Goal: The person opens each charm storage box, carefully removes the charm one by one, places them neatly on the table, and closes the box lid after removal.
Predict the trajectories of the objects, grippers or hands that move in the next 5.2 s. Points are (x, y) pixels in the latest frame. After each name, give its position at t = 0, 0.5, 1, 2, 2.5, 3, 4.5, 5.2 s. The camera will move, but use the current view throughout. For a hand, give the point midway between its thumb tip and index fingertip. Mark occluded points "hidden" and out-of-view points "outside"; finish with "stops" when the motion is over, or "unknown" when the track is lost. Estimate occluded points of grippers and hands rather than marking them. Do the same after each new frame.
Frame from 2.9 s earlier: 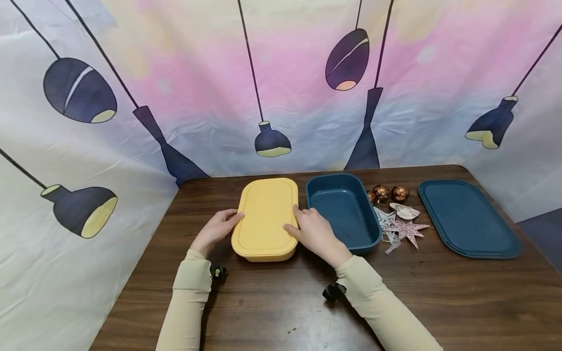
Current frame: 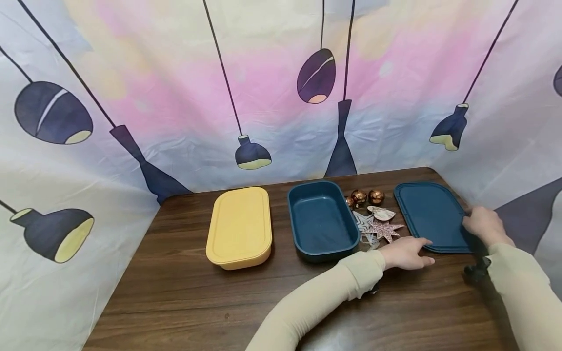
dark teal box lid: (436, 216) (437, 219) (446, 203) (429, 191) (393, 173) (347, 186) (324, 216) (316, 217)
left hand: (429, 253) (421, 254) (418, 229) (399, 214) (346, 166) (304, 150) (291, 187) (286, 186)

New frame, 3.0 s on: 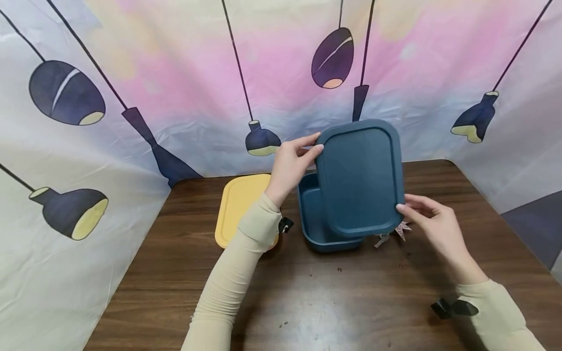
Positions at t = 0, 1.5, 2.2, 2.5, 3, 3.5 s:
dark teal box lid: (360, 178) (334, 208) (326, 208) (326, 208) (324, 207) hidden
left hand: (316, 139) (301, 177) (296, 175) stops
right hand: (394, 201) (359, 219) (350, 218) stops

